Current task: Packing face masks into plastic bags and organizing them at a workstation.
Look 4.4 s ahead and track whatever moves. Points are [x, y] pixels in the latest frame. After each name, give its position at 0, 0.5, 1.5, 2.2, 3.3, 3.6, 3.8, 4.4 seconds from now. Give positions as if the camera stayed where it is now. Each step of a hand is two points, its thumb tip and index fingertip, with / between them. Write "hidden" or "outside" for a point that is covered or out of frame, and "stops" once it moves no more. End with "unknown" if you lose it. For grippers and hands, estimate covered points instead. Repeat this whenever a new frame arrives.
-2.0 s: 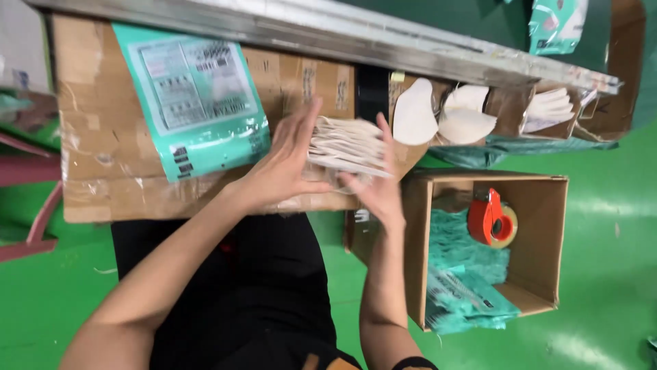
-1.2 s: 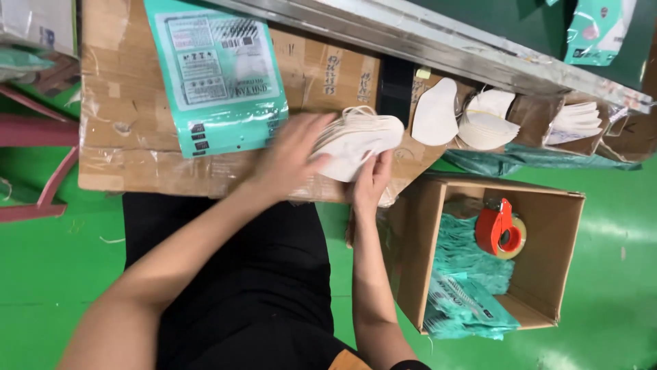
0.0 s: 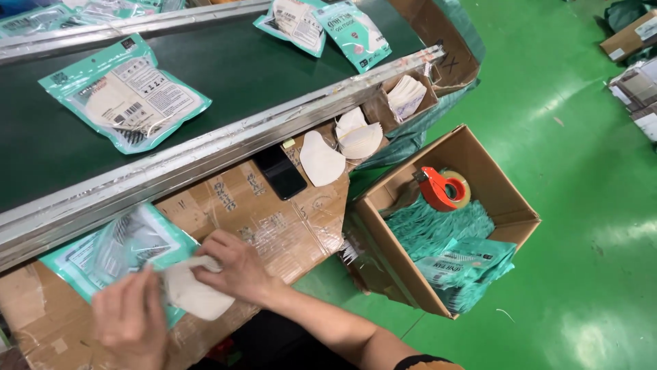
stack of white face masks: [197, 288] [185, 266] [196, 287] [224, 316] hidden hidden hidden hidden
teal plastic mask bag: [118, 257] [112, 256] [198, 280] [221, 308] [199, 62] hidden hidden hidden
thick bundle of teal bags: [467, 269] [467, 269] [467, 269] [467, 269] [467, 269] [467, 269] [467, 269] [451, 259]
left hand: [152, 275]/[147, 266] [174, 279]/[146, 271] [145, 300]/[135, 287] [169, 310]/[164, 299] [269, 289]/[253, 265] [280, 306]/[271, 279] [276, 306]/[272, 280] [275, 310]/[273, 280]
right hand: [196, 271]/[200, 261] [195, 256]/[210, 228] [246, 235]/[242, 213] [238, 257]/[241, 254] [185, 133]/[188, 97] [301, 275]/[297, 263] [407, 267]/[405, 257] [474, 261]/[466, 254]

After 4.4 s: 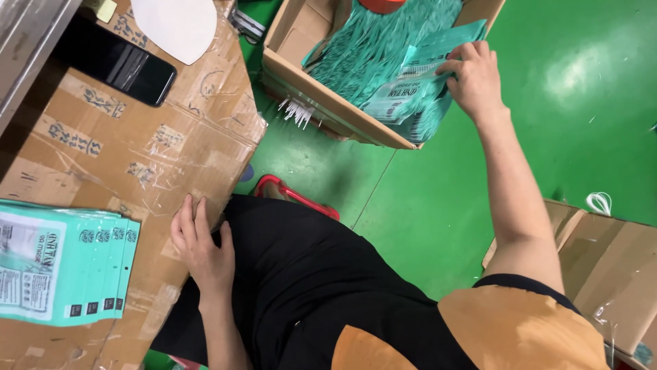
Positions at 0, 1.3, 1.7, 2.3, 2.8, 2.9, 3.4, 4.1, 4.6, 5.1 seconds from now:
small stack of teal bags: [60, 264] [60, 264] [60, 264] outside [89, 126] [83, 133] outside outside outside outside
thick bundle of teal bags: [426, 82] [252, 123] [116, 325] [65, 315] [38, 309] [37, 307] [36, 298] [16, 313] outside outside
left hand: [224, 224]/[203, 199] [326, 147]/[272, 60] [134, 323]/[101, 299] [81, 346]/[63, 336] [50, 342]/[34, 330] [49, 335]/[31, 325] outside/[7, 313] [2, 322]/outside outside outside
right hand: [453, 79]/[442, 74] [336, 94]/[301, 78] [16, 230]/outside [6, 209]/[33, 207] [118, 84]/[124, 79] [115, 96]/[123, 95] [49, 247]/[52, 224] [77, 254]/[69, 221] [17, 220]/[22, 185] [75, 191]/[60, 189]

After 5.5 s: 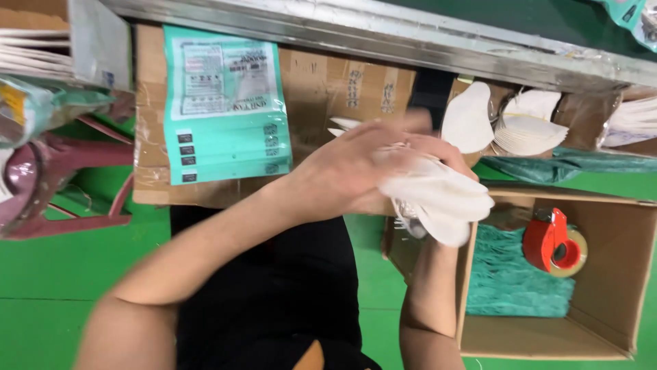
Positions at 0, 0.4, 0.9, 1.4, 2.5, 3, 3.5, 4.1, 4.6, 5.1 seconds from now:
stack of white face masks: [426, 185] [379, 162] [377, 161] [371, 159] [281, 156] [318, 148] [318, 94] [328, 201] [352, 232] [392, 232]
teal plastic mask bag: hidden hidden hidden hidden [229, 111] [274, 87] [296, 85] [327, 197] [372, 224] [417, 228]
left hand: [394, 197]/[418, 152] [364, 191]/[359, 115] [368, 192]/[352, 118] [362, 171]/[350, 120] [231, 126]/[229, 122] [283, 151]/[268, 125] [322, 205]/[330, 190] [270, 190]/[276, 173] [307, 193]/[310, 184] [380, 181]/[380, 176]
right hand: [383, 153]/[417, 113] [366, 181]/[428, 136] [362, 179]/[437, 133] [371, 176]/[400, 141] [291, 146]/[297, 136] [339, 148]/[356, 130] [328, 170]/[329, 160] [389, 206]/[413, 194] [400, 203]/[399, 202] [433, 214]/[430, 202]

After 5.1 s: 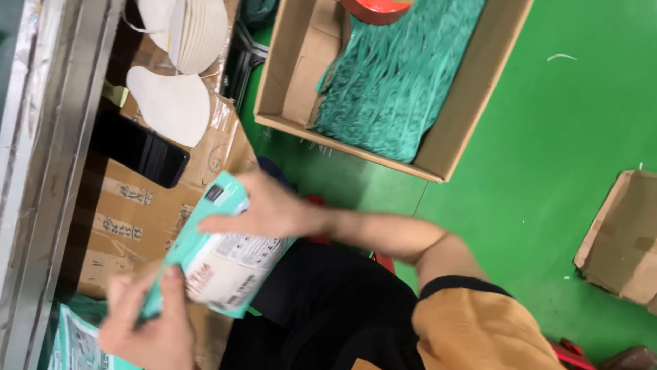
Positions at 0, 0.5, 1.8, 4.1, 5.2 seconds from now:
stack of white face masks: [231, 262] outside outside stops
teal plastic mask bag: [218, 252] outside outside stops
left hand: [165, 271]/[161, 268] outside [54, 151]/outside [21, 129]/outside [111, 266]/[66, 269]
right hand: [209, 225]/[207, 210] outside outside outside [112, 247]/[59, 246]

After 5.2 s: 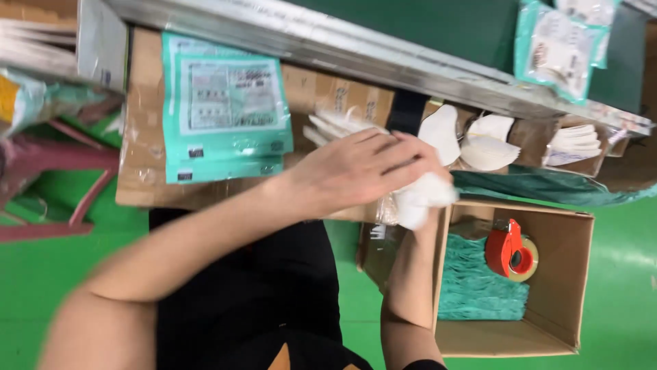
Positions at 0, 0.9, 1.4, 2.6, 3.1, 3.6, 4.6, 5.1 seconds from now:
stack of white face masks: [395, 170] [366, 173] [389, 163] [312, 150] [343, 109] [263, 224] [289, 195] outside
teal plastic mask bag: [231, 103] [231, 103] [226, 123] [250, 115] [323, 113] [263, 220] [284, 181] outside
left hand: [384, 169]/[411, 156] [351, 189]/[351, 139] [239, 161]/[243, 150] [273, 170]/[266, 148] [320, 249]/[331, 226] [203, 226]/[225, 207] [275, 160]/[276, 153] [338, 247]/[347, 213]
right hand: [384, 160]/[397, 132] [358, 194]/[389, 156] [396, 173]/[393, 169] [310, 152]/[326, 140] [352, 175]/[348, 171] [384, 217]/[422, 190] [333, 196]/[329, 181] [440, 112]/[458, 84]

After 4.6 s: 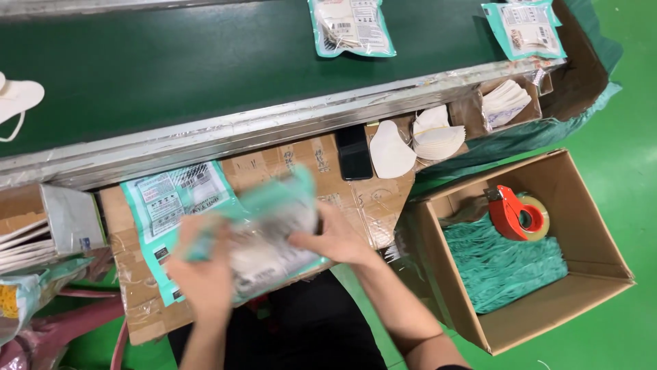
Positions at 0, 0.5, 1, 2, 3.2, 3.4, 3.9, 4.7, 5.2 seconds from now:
stack of white face masks: [265, 247] [265, 51] stops
teal plastic mask bag: [257, 236] [267, 55] stops
stack of white face masks: hidden hidden hidden hidden [2, 54] [79, 41] [324, 223] [311, 235] [322, 202]
green sack with cardboard liner: [580, 82] [580, 82] [530, 145] [547, 133] [528, 101] stops
left hand: [224, 223]/[223, 217] [324, 272]/[317, 239] [304, 274]/[307, 259] [306, 298]/[309, 276] [50, 79]/outside [115, 57]/[108, 37] [316, 270]/[251, 198] [301, 245]/[283, 206] [223, 257]/[221, 240]
right hand: [294, 230]/[287, 219] [354, 124]/[356, 97] [552, 156]/[543, 129] [554, 161]/[550, 153] [260, 251]/[253, 242] [269, 241]/[264, 236] [303, 236]/[331, 176] [298, 257]/[336, 196] [342, 205]/[343, 188]

